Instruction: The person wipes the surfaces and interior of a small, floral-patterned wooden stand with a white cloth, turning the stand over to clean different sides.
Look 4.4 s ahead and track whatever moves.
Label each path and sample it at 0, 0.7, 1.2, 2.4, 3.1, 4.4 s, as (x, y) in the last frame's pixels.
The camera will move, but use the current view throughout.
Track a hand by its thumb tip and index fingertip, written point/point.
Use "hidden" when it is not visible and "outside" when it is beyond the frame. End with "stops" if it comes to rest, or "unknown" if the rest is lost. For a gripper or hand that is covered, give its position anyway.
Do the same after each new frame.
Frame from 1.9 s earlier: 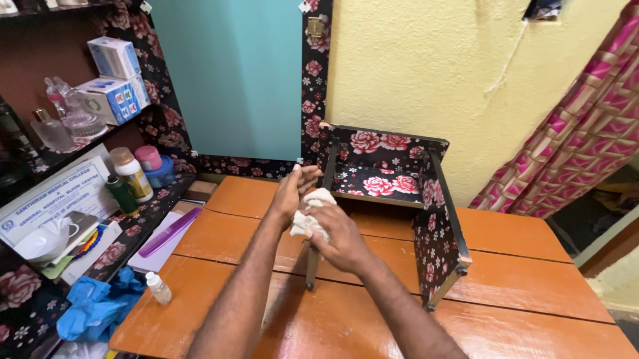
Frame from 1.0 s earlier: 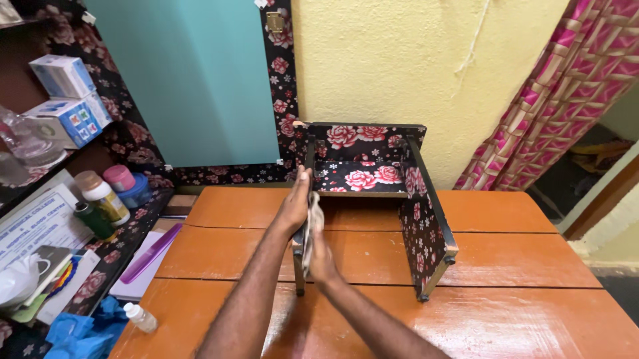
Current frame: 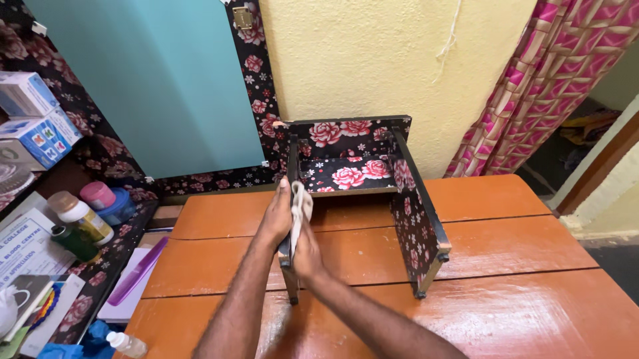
white cloth: (301, 208) (299, 145) (299, 208) (302, 208) (304, 222) (298, 242)
left hand: (282, 180)/(301, 188) (285, 184)/(285, 177) (280, 182)/(296, 181) (283, 180)/(284, 173) (283, 184)/(287, 176) (282, 181)/(289, 178)
right hand: (300, 222)/(296, 204) (297, 150)/(295, 142) (302, 228)/(298, 215) (305, 193)/(294, 197) (305, 225)/(293, 223) (299, 247)/(291, 233)

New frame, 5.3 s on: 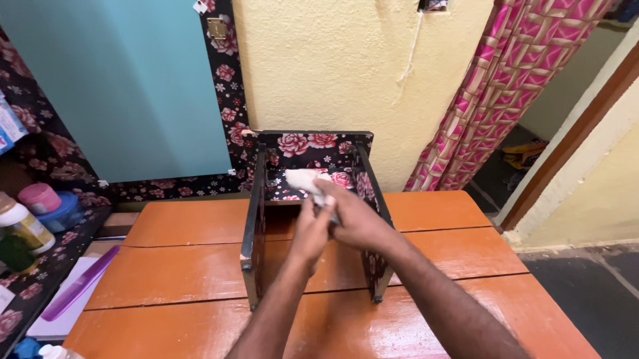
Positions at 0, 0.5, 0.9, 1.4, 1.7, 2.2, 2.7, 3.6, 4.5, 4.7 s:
white cloth: (308, 184) (306, 147) (313, 173) (301, 166) (318, 168) (292, 167) (305, 166) (293, 163) (323, 149) (326, 152)
left hand: (329, 194)/(325, 186) (306, 166)/(303, 144) (327, 178)/(315, 171) (302, 172)/(299, 178) (329, 177)/(325, 179) (305, 176)/(295, 176) (317, 175)/(314, 171) (292, 171)/(285, 168) (327, 157)/(325, 153) (331, 160)/(330, 155)
right hand: (328, 218)/(318, 178) (354, 176)/(362, 156) (355, 178)/(363, 163) (354, 179)/(363, 160) (347, 188)/(344, 166) (344, 177)/(349, 161) (352, 170)/(359, 152) stops

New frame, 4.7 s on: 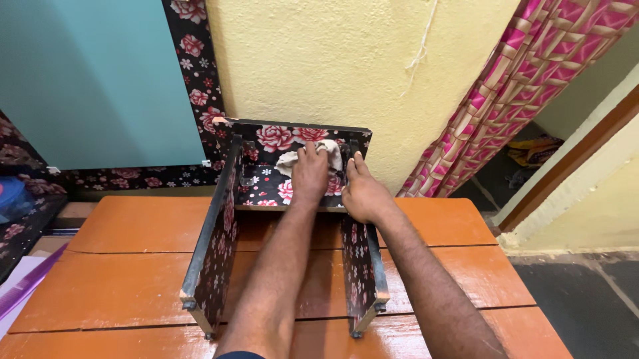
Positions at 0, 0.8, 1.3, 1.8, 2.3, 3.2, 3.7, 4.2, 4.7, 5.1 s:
white cloth: (316, 155) (335, 121) (282, 128) (340, 159) (351, 166) (370, 255) (361, 289) (241, 192) (187, 258) (194, 301)
left hand: (321, 165)/(321, 158) (348, 139)/(359, 127) (275, 134)/(275, 124) (348, 170)/(346, 160) (349, 183)/(354, 165) (366, 276)/(371, 236) (362, 313)/(371, 278) (237, 196)/(239, 186) (180, 226)/(190, 226) (220, 243)/(225, 257)
right hand: (348, 188)/(354, 160) (347, 192)/(352, 162) (350, 180)/(365, 159) (359, 173)/(365, 160) (357, 165)/(357, 165) (359, 162)/(370, 160) (347, 170)/(370, 161) (339, 183)/(371, 163) (344, 187)/(368, 166) (355, 185)/(364, 170)

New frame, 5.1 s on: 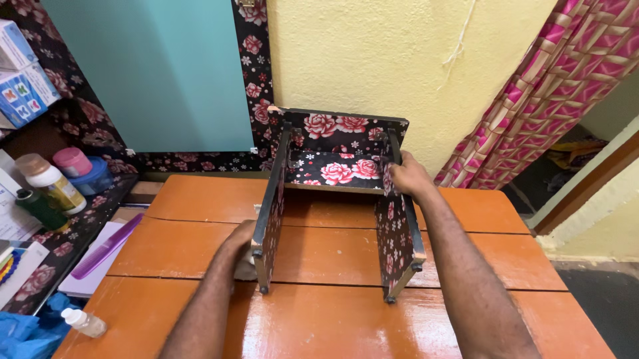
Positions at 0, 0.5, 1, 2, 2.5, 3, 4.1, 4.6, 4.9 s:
white cloth: (247, 262) (249, 260) (262, 237) (303, 179) (317, 180) (276, 203) (276, 190) (394, 242) (357, 295)
small black floral-patterned wooden stand: (335, 196) (338, 197) (347, 195) (371, 185) (389, 191) (349, 209) (343, 236) stops
left hand: (270, 214)/(271, 228) (272, 206)/(281, 220) (272, 206)/(284, 215) (316, 172)/(323, 164) (336, 174)/(347, 161) (294, 197)/(306, 188) (273, 178)/(278, 165) (349, 274)/(344, 207) (288, 328)/(289, 245)
right hand: (392, 167)/(400, 155) (393, 168)/(402, 153) (403, 169)/(408, 158) (431, 195)/(424, 183) (407, 225)/(403, 211) (368, 243)/(366, 229) (435, 195)/(431, 178) (422, 237)/(424, 210) outside/(368, 321)

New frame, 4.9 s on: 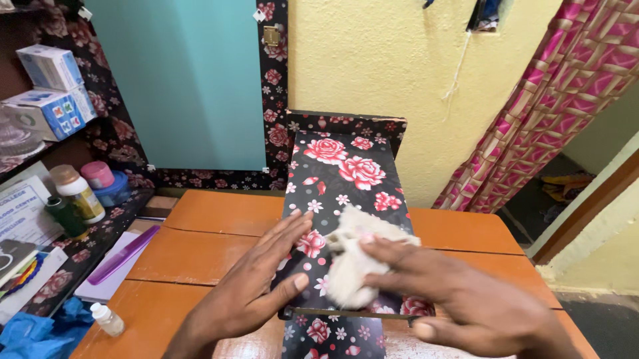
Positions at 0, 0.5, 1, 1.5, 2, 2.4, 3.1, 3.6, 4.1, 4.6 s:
white cloth: (359, 253) (374, 244) (334, 239) (325, 276) (330, 280) (380, 280) (386, 215) (367, 177) (361, 184) (328, 147)
left hand: (306, 279)/(308, 221) (338, 315)/(318, 223) (277, 285)/(289, 206) (208, 277)/(263, 202) (214, 282)/(268, 204) (252, 271)/(289, 200) (318, 222)/(314, 178) (326, 188)/(321, 158) (329, 199)/(322, 165) (331, 200)/(321, 164)
right hand: (413, 328)/(367, 277) (392, 275)/(403, 267) (353, 265)/(329, 230) (368, 348)/(345, 305) (357, 321)/(341, 307) (401, 305)/(388, 284) (413, 240)/(385, 204) (377, 203)/(368, 182) (386, 204)/(364, 188) (343, 164)/(336, 146)

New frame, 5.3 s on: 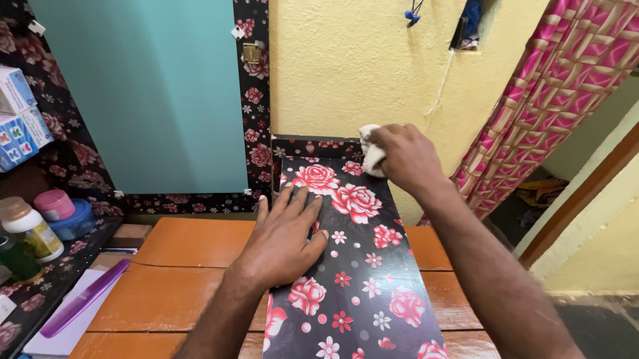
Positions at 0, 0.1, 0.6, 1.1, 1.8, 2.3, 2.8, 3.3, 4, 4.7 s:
white cloth: (372, 151) (363, 146) (327, 158) (403, 158) (371, 160) (383, 163) (393, 182) (400, 197) (339, 199) (379, 168)
left hand: (321, 235)/(313, 197) (320, 235)/(314, 197) (319, 236)/(314, 199) (319, 235)/(315, 199) (316, 235)/(316, 197) (315, 235)/(315, 198) (316, 236)/(316, 197) (318, 237)/(315, 196) (330, 240)/(307, 173) (377, 198)/(394, 179)
right hand: (386, 151)/(373, 138) (374, 147)/(362, 136) (334, 159)/(314, 140) (416, 155)/(408, 136) (379, 179)/(364, 166) (385, 178)/(386, 162) (380, 211)/(387, 203) (407, 205)/(413, 189) (364, 236)/(356, 223) (363, 272)/(358, 261)

